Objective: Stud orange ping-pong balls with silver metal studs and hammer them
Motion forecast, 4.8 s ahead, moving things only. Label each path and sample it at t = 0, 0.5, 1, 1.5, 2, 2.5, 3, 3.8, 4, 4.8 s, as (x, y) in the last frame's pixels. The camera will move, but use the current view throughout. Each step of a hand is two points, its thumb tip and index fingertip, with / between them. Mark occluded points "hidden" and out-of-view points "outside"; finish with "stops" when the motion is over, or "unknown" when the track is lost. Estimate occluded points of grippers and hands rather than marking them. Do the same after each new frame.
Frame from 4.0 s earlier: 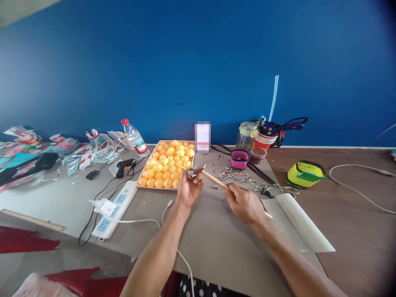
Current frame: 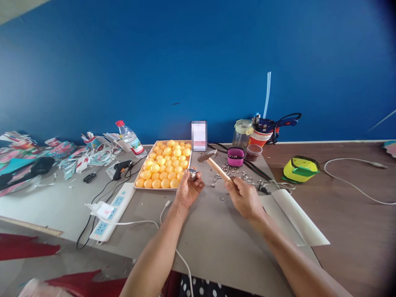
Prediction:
silver-studded ball: (192, 175) (194, 176) (200, 177) (198, 172) (198, 172) (199, 175) (198, 174) (200, 174) (198, 174) (194, 172)
left hand: (189, 169)/(195, 170) (193, 172)/(197, 172) (209, 181)/(201, 172) (203, 176)/(197, 165) (205, 178)/(197, 167) (206, 178)/(198, 168) (206, 177)/(196, 167) (207, 179)/(200, 169) (205, 177)/(196, 168) (192, 170)/(193, 166)

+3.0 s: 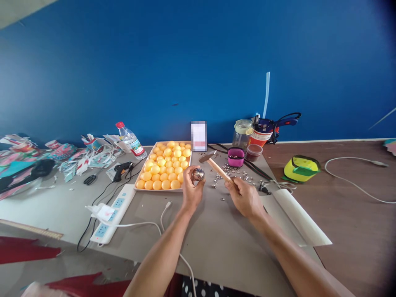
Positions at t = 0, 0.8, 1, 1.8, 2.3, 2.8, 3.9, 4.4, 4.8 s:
silver-studded ball: (199, 175) (201, 175) (199, 175) (194, 173) (194, 173) (197, 175) (195, 177) (192, 177) (191, 176)
wooden-handled hammer: (220, 171) (221, 171) (222, 171) (215, 178) (220, 172) (217, 178) (224, 168) (215, 178) (214, 178)
left hand: (206, 178)/(196, 168) (207, 180)/(200, 170) (205, 178)/(196, 169) (192, 171)/(193, 166) (191, 170)/(193, 166) (194, 171)/(194, 166) (191, 170)/(195, 170) (188, 169)/(193, 176) (186, 169)/(194, 172)

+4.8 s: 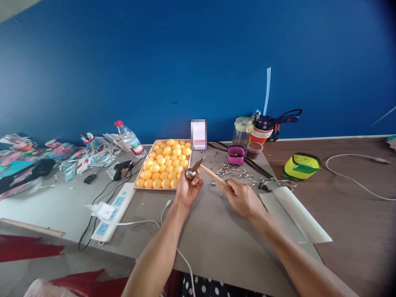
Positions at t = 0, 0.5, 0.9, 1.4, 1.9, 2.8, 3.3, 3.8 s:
wooden-handled hammer: (214, 177) (217, 176) (220, 171) (218, 174) (215, 175) (221, 171) (213, 179) (221, 172)

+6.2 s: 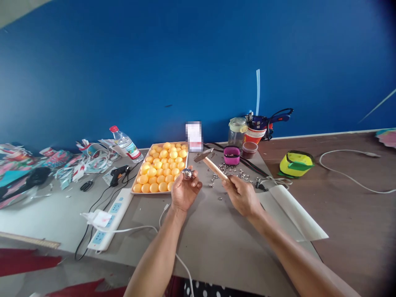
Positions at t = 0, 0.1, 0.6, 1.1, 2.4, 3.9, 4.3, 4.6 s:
wooden-handled hammer: (216, 169) (216, 169) (215, 172) stops

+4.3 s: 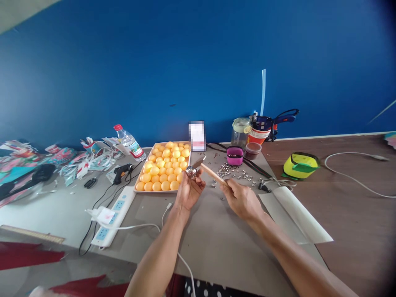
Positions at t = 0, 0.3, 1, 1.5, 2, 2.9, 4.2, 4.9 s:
left hand: (185, 169)/(195, 170) (186, 169)/(195, 171) (194, 172)/(194, 166) (201, 176)/(194, 168) (202, 177)/(193, 170) stops

